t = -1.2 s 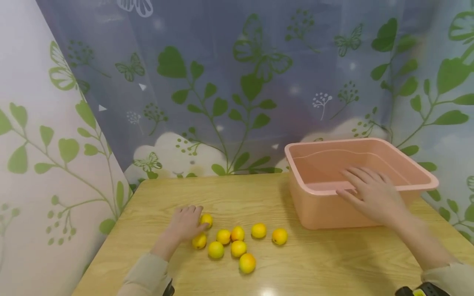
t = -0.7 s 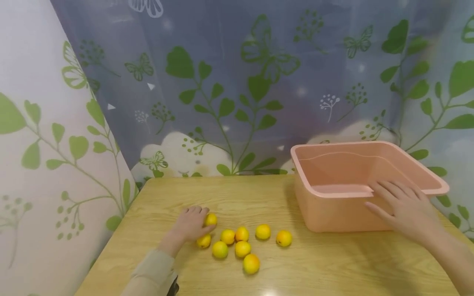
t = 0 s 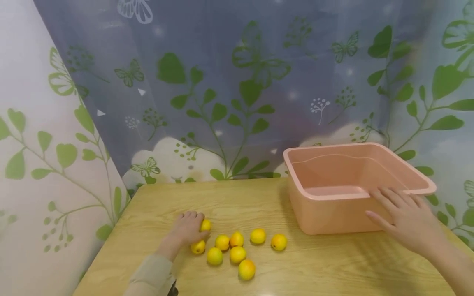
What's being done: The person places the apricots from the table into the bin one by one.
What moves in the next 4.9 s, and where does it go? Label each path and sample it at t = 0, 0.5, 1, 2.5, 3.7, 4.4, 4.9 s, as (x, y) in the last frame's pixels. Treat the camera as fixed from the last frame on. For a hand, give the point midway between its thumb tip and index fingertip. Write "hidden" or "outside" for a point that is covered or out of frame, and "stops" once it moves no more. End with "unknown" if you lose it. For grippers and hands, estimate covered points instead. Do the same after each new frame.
yellow apricot: (205, 226) (205, 226) (205, 226) (239, 205) (279, 184) (299, 170) (316, 170)
left hand: (209, 220) (210, 222) (210, 222) (242, 204) (278, 184) (297, 170) (312, 170)

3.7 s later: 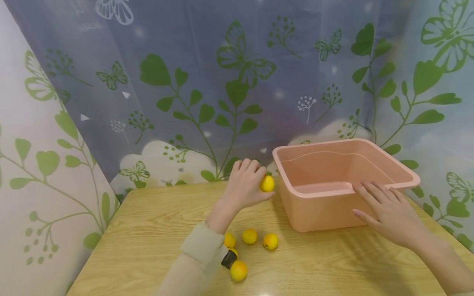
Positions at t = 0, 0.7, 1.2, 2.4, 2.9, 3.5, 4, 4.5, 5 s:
yellow apricot: (267, 183) (288, 168) (304, 167) hidden hidden hidden hidden hidden hidden
left hand: (267, 183) (285, 169) (300, 167) (309, 163) (285, 168) (258, 187) (251, 202) (251, 219) (250, 228)

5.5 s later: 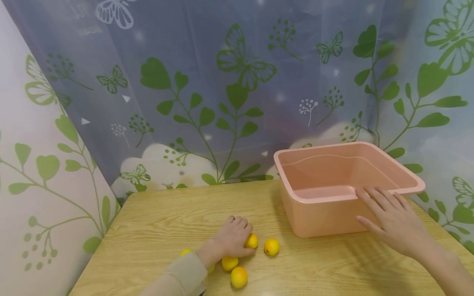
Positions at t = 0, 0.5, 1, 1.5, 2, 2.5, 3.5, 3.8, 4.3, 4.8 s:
yellow apricot: (251, 242) (251, 240) (249, 231) (247, 218) (249, 209) (251, 201) (266, 181) (273, 179) (289, 174) (304, 170)
left hand: (252, 237) (251, 236) (249, 228) (248, 216) (249, 207) (251, 200) (265, 182) (271, 179) (286, 175) (300, 170)

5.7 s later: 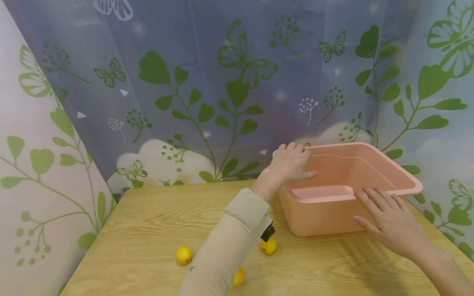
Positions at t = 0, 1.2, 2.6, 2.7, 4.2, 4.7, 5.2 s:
yellow-orange apricot: (269, 245) (269, 245) (269, 245) (269, 245) (265, 239) (261, 232) (256, 218)
left hand: (309, 166) (272, 193) (268, 239) (268, 240) (263, 235) (260, 228) (254, 215)

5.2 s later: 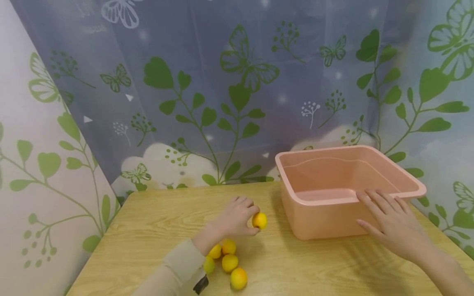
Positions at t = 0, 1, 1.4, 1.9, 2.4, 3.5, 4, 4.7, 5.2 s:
yellow-orange apricot: (259, 220) (272, 192) (281, 185) (299, 178) (309, 170) hidden hidden hidden hidden
left hand: (257, 218) (269, 192) (277, 186) (294, 179) (302, 172) (277, 174) (252, 187) (237, 206) (226, 222)

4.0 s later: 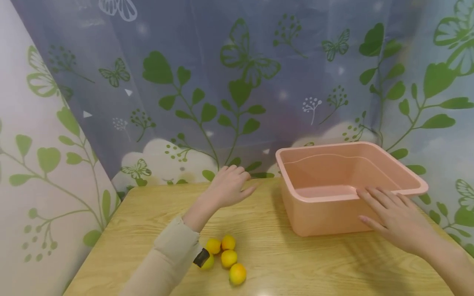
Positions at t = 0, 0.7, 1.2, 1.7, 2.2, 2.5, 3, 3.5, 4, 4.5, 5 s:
yellow apricot: (213, 246) (213, 246) (213, 246) (213, 246) (214, 246) (214, 246) (215, 245) (216, 237) (224, 226) (233, 219) (244, 206)
left hand: (251, 183) (237, 203) (225, 219) (220, 233) (218, 237) (218, 239) (218, 238) (220, 232) (226, 222) (235, 215) (245, 204)

